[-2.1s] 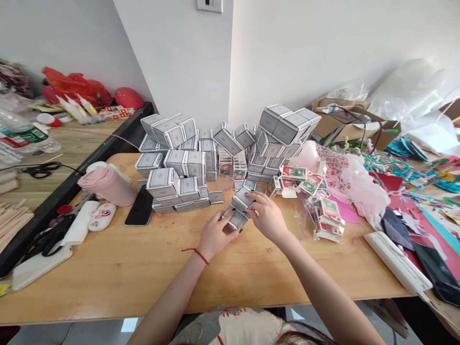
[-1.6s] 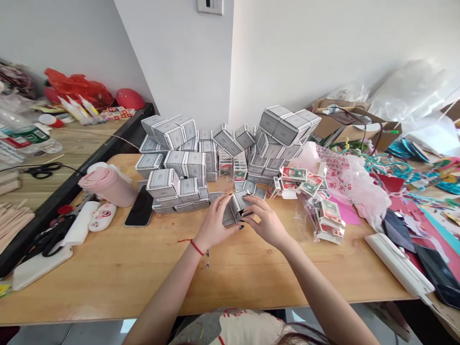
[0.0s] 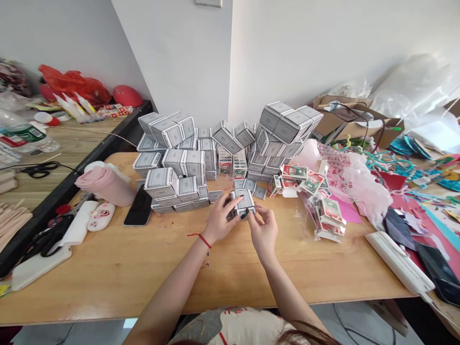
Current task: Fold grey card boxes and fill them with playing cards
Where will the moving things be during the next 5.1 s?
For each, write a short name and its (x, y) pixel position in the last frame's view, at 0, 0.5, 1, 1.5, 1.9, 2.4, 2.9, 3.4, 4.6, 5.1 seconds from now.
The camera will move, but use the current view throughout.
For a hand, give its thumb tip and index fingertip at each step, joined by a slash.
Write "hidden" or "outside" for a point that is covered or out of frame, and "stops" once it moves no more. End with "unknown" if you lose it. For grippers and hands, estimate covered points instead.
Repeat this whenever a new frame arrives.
left hand: (241, 216)/(242, 198) (241, 215)/(242, 199) (241, 216)/(242, 199) (241, 217)/(242, 202) (236, 217)/(239, 213) (235, 217)/(237, 213) (235, 217)/(237, 213) (234, 218)/(236, 214) (240, 217)/(235, 193) (239, 217)/(235, 193)
right hand: (251, 212)/(255, 211) (251, 211)/(254, 210) (251, 211)/(254, 211) (251, 210)/(254, 211) (251, 211)/(254, 211) (252, 218)/(252, 211) (253, 216)/(253, 213) (253, 215)/(256, 210) (246, 215)/(244, 218) (246, 217)/(243, 217)

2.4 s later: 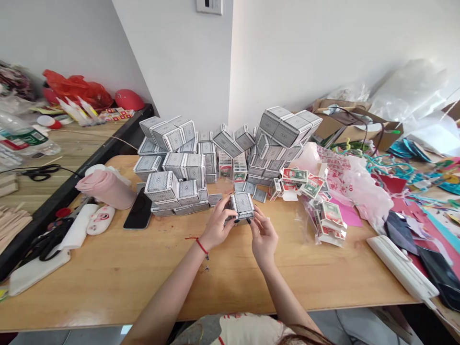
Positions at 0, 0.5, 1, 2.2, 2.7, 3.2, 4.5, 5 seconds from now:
left hand: (235, 221)/(238, 216) (235, 221)/(237, 216) (234, 221)/(236, 217) (240, 221)/(236, 196) stops
right hand: (253, 222)/(252, 214) (253, 219)/(254, 216) (253, 219)/(257, 213) (246, 218)/(245, 221) (246, 221)/(243, 220) (244, 222)/(246, 204) (247, 218)/(251, 194) (247, 216)/(251, 193)

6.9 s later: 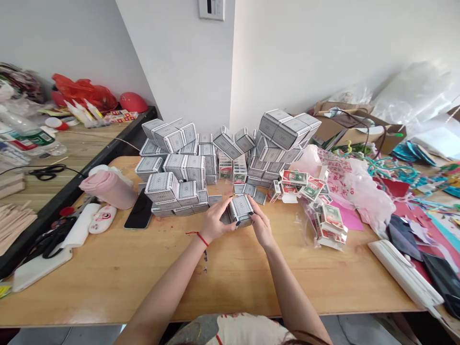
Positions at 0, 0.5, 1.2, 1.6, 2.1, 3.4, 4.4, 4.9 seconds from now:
grey playing-card box assembly: (239, 211) (239, 210) (236, 209) (236, 214) (231, 222) (229, 226) (224, 226) (224, 226)
left hand: (236, 222)/(233, 199) (240, 224)/(234, 198) (226, 211)/(217, 194) (234, 232)/(222, 207) (219, 228)/(216, 219) (220, 217)/(221, 205) (214, 218)/(216, 208) (214, 218)/(218, 210)

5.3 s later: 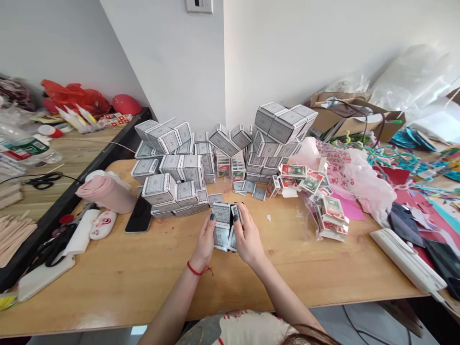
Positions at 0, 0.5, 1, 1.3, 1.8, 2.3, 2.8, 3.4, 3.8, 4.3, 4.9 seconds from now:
left hand: (215, 218)/(219, 209) (214, 220)/(218, 211) (216, 224)/(218, 213) (216, 223)/(220, 214) (218, 221)/(222, 212) (216, 217)/(218, 207) (215, 214)/(216, 204) (213, 213)/(216, 203) (212, 212)/(213, 202) (213, 212)/(213, 200) (216, 213)/(217, 199)
right hand: (237, 221)/(235, 204) (239, 217)/(233, 207) (243, 213)/(239, 212) (243, 214)/(239, 211) (240, 217)/(238, 208) (238, 223)/(237, 209) (236, 229)/(238, 204) (234, 228)/(236, 203) (231, 228)/(235, 202) (237, 223)/(230, 200) (239, 223)/(232, 206)

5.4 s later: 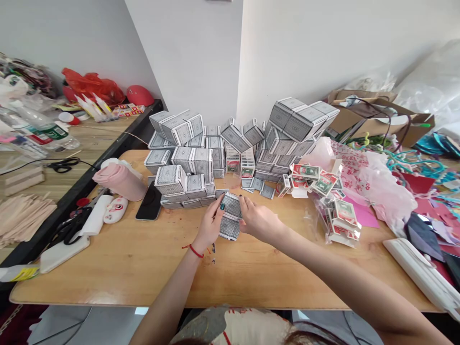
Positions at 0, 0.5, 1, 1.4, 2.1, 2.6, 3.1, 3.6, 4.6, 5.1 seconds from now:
grey playing-card box assembly: (231, 216) (231, 217) (233, 219) (238, 231) (243, 225) (232, 231) (228, 231) (227, 232) stops
left hand: (223, 209)/(223, 195) (219, 209)/(225, 204) (222, 211)/(229, 209) (231, 211)/(236, 214) (242, 238)/(226, 198) (236, 230)/(230, 209) (233, 234)/(225, 223) (232, 236)/(224, 226) (227, 237)/(220, 227) (227, 238)/(219, 229)
right hand: (245, 218)/(240, 200) (230, 234)/(238, 203) (224, 235)/(233, 205) (244, 228)/(240, 198) (259, 205)/(245, 209) (246, 225)/(238, 211) (241, 231)/(234, 215) (241, 233)/(237, 214) (232, 220)/(233, 214) (235, 220)/(234, 214)

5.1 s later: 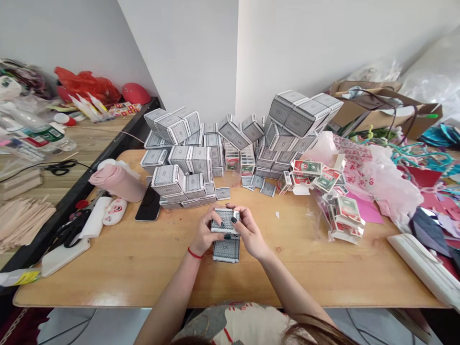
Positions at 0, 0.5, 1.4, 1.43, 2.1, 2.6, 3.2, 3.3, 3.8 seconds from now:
grey playing-card box assembly: (226, 234) (226, 233) (226, 238) (226, 238) (221, 239) (220, 239) (222, 241) (222, 242) (242, 233)
left hand: (228, 237)/(219, 229) (228, 237)/(220, 229) (234, 222)/(237, 204) (234, 223)/(238, 205) (225, 224)/(234, 213) (227, 225)/(236, 213) (226, 227)/(227, 210) (226, 227)/(232, 214) (226, 220)/(231, 206)
right hand: (235, 220)/(235, 214) (237, 217)/(236, 213) (239, 220)/(237, 216) (238, 220)/(237, 216) (231, 217)/(230, 215) (234, 218)/(233, 214) (233, 222)/(228, 217) (233, 223)/(226, 215) (238, 237)/(232, 212)

